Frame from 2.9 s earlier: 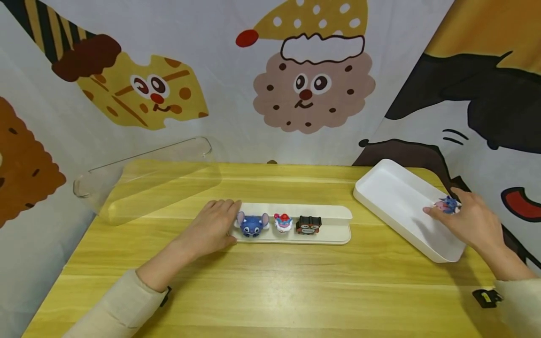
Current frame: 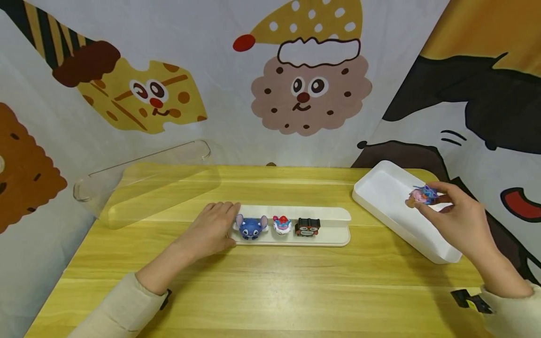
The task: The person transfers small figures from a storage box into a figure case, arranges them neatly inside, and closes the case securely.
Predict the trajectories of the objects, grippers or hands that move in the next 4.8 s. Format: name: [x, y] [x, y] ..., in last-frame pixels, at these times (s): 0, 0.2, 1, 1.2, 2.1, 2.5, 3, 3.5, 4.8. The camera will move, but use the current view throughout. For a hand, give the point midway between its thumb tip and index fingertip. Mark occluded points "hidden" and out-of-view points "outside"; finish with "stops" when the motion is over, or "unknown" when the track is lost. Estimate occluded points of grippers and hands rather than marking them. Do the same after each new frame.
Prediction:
small blue and pink figurine: [422, 196] [417, 197] [392, 204] [386, 206] [360, 218] [351, 222] [343, 226] [337, 227] [335, 227]
right hand: [425, 197] [419, 199] [394, 207] [387, 208] [361, 221] [352, 224] [342, 226] [337, 229] [345, 224]

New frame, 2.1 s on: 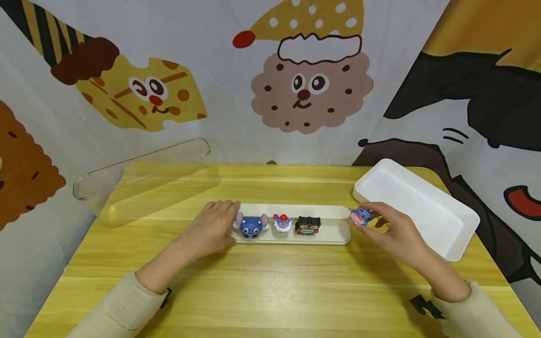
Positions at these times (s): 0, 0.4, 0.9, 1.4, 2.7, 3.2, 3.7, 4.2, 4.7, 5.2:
small blue and pink figurine: [361, 217] [352, 221] [343, 224] [338, 225] stops
right hand: [362, 220] [352, 223] [343, 225] [337, 228] [346, 223] [356, 221] [355, 230] [350, 234] stops

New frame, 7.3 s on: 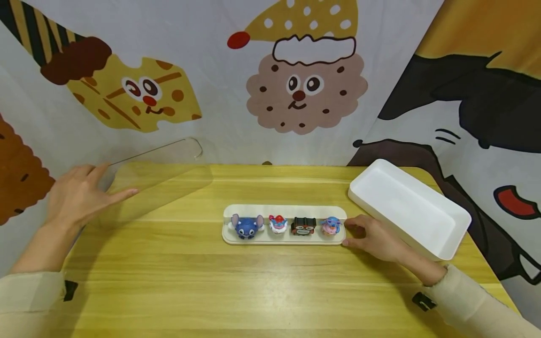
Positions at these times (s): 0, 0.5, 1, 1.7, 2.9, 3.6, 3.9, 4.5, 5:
clear plastic case cover: [139, 182] [137, 178] [148, 177] [173, 174] [210, 172] [243, 172] [258, 176] [284, 183] [292, 193]
left hand: [120, 181] [111, 177] [120, 177] [142, 174] [173, 166] [208, 169] [223, 172] [249, 179] [262, 186]

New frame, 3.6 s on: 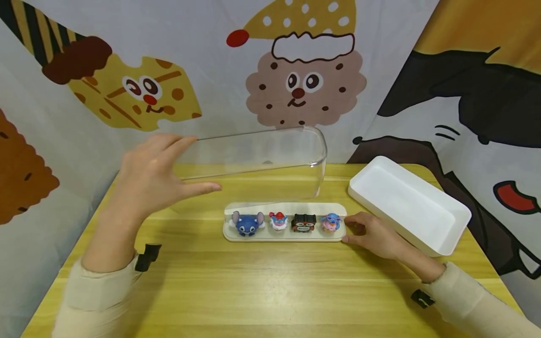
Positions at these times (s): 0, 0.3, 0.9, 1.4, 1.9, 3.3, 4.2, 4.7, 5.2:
clear plastic case cover: [243, 169] [258, 173] [284, 180] [291, 189] [292, 194] [294, 201] [294, 207] stops
left hand: [208, 166] [223, 169] [249, 176] [261, 183] [266, 185] [272, 191] [276, 199] stops

